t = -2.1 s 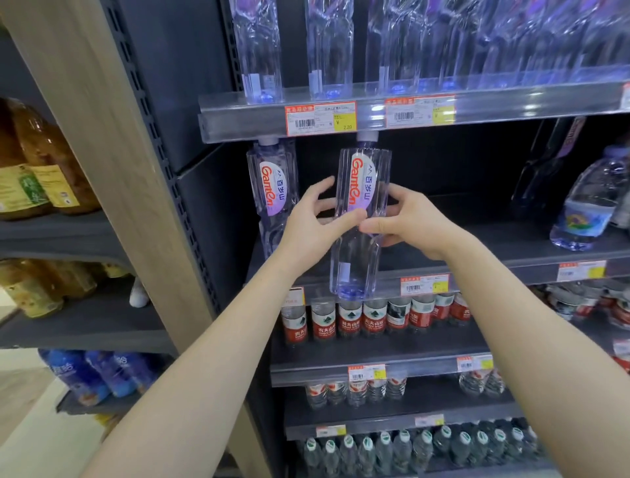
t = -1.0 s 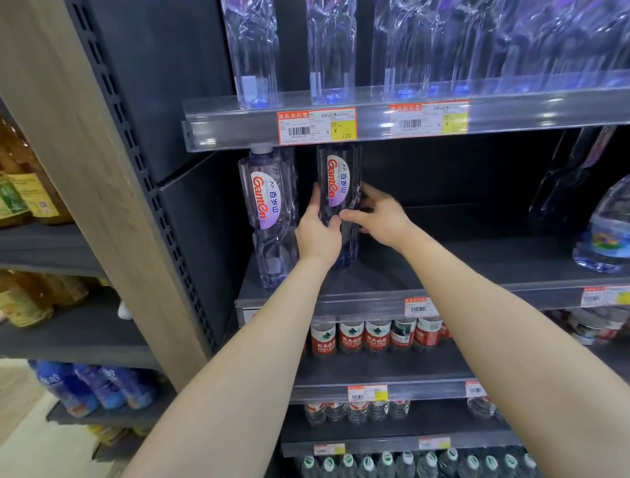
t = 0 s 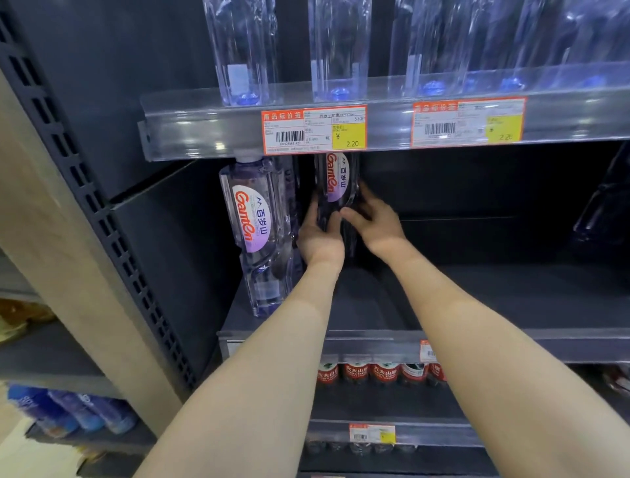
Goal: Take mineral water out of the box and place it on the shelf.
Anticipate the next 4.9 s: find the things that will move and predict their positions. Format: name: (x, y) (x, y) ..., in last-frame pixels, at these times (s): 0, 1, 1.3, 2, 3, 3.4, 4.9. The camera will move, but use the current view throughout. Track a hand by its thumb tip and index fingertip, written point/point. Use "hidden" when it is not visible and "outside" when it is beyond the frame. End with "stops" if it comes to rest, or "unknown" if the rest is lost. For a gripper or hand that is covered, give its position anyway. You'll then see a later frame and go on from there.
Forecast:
clear purple Ganten water bottle: (337, 192) (336, 203) (330, 210) (330, 210) hidden hidden hidden
left hand: (337, 217)/(317, 197) (333, 234)/(315, 208) (326, 276)/(322, 251) outside unknown
right hand: (340, 212)/(352, 182) (348, 228)/(359, 191) (352, 258)/(365, 217) unknown

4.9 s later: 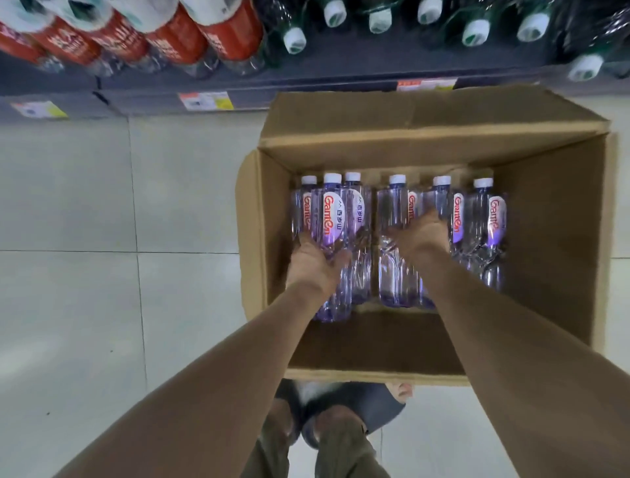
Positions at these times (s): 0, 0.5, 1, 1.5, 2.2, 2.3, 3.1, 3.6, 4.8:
clear purple Ganten water bottle: (398, 241) (390, 244) (387, 248) (408, 250) hidden hidden hidden hidden hidden
left hand: (347, 250)/(307, 238) (355, 248)/(318, 237) (359, 259)/(328, 238) (356, 263)/(311, 228) unknown
right hand: (388, 230)/(431, 213) (372, 232)/(416, 215) (358, 245)/(397, 226) (376, 259)/(396, 225) unknown

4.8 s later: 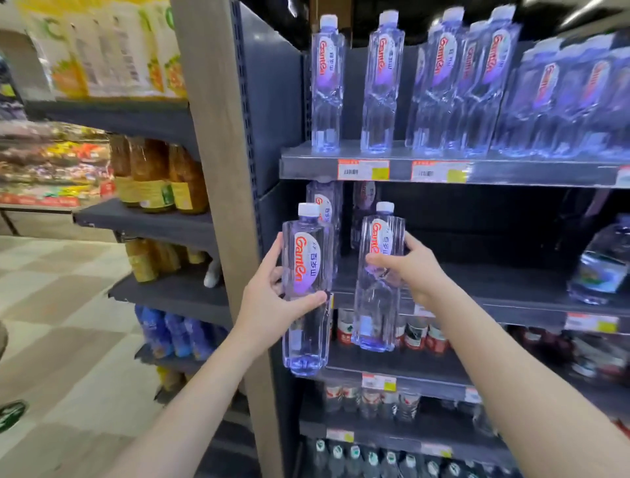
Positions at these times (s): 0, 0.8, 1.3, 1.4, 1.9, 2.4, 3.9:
clear purple Ganten water bottle: (379, 279) (371, 224) (363, 230) (364, 231) (369, 223) (370, 223) hidden
clear purple Ganten water bottle: (307, 291) (322, 292) (325, 297) (326, 298) (342, 298) (349, 292) (374, 250)
left hand: (327, 295)/(283, 232) (336, 294)/(302, 238) (339, 297)/(307, 244) (340, 299)/(309, 245) (355, 302)/(324, 247) (366, 297)/(332, 251) (381, 269)/(356, 221)
right hand: (366, 262)/(377, 240) (361, 217)/(375, 196) (352, 227)/(370, 197) (352, 232)/(372, 197) (358, 232)/(376, 200) (360, 229)/(385, 197) (376, 264)/(387, 225)

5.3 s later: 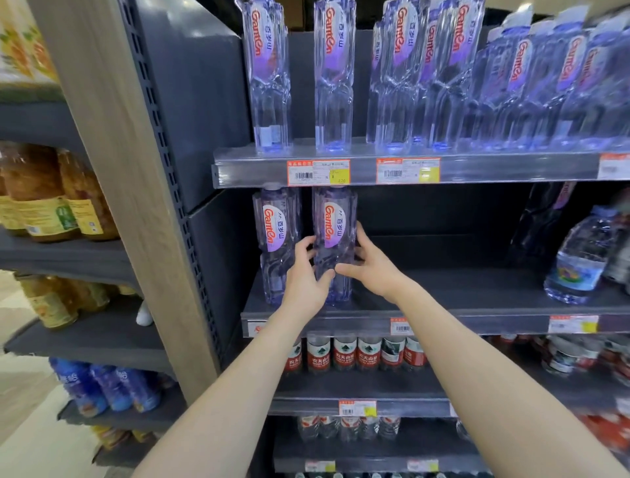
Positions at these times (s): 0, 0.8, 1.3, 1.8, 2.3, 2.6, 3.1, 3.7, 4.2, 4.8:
left hand: (332, 271)/(315, 237) (355, 338)/(350, 303) outside/(539, 452) outside outside outside outside outside outside outside
right hand: (338, 270)/(349, 221) (389, 318)/(393, 281) outside unknown

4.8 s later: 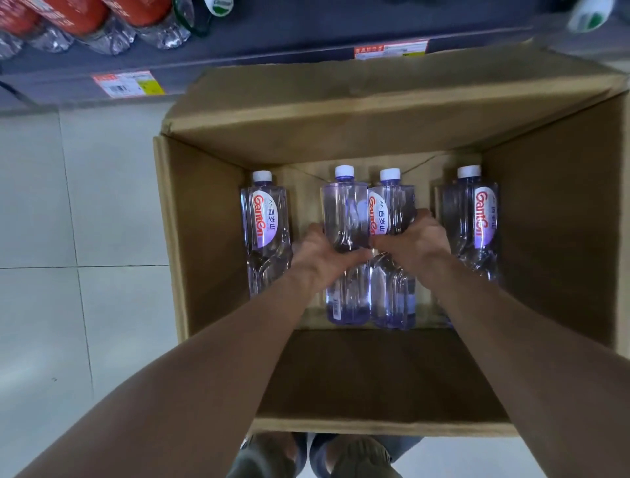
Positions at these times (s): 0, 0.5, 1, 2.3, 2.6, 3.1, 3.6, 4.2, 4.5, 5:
clear purple Ganten water bottle: (393, 250) (413, 249) hidden hidden hidden hidden hidden hidden hidden hidden
left hand: (380, 255)/(332, 235) (366, 270)/(322, 225) unknown
right hand: (367, 241)/(406, 226) (396, 263)/(423, 217) unknown

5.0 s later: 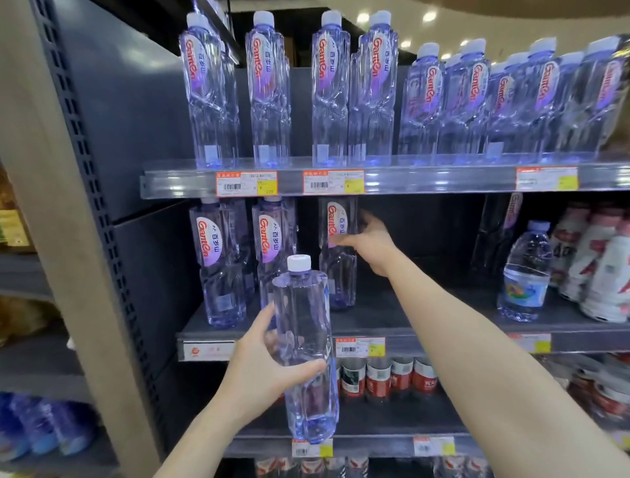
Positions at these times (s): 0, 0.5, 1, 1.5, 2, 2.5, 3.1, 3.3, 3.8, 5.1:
clear purple Ganten water bottle: (339, 250) (342, 244) (338, 236) (337, 235) (327, 209) (327, 209) (327, 209) (327, 209) hidden hidden
clear purple Ganten water bottle: (306, 350) (313, 349) (328, 349) (334, 340) (343, 301) (349, 273) (340, 293) (338, 284) (343, 253) (342, 249)
left hand: (330, 366)/(289, 299) (331, 364)/(291, 298) (347, 368)/(317, 302) (351, 364)/(327, 293) (361, 319)/(336, 258) (371, 287)/(340, 227) (334, 268)/(328, 266) (333, 262)/(334, 256) (338, 248)/(330, 227) (330, 268)/(324, 257)
right hand: (331, 247)/(347, 218) (333, 241)/(348, 216) (330, 236)/(342, 213) (329, 234)/(338, 210) (376, 252)/(374, 225) (339, 290)/(366, 232) (330, 300)/(349, 249) (331, 287)/(340, 248) (341, 267)/(363, 225) (335, 265)/(365, 240)

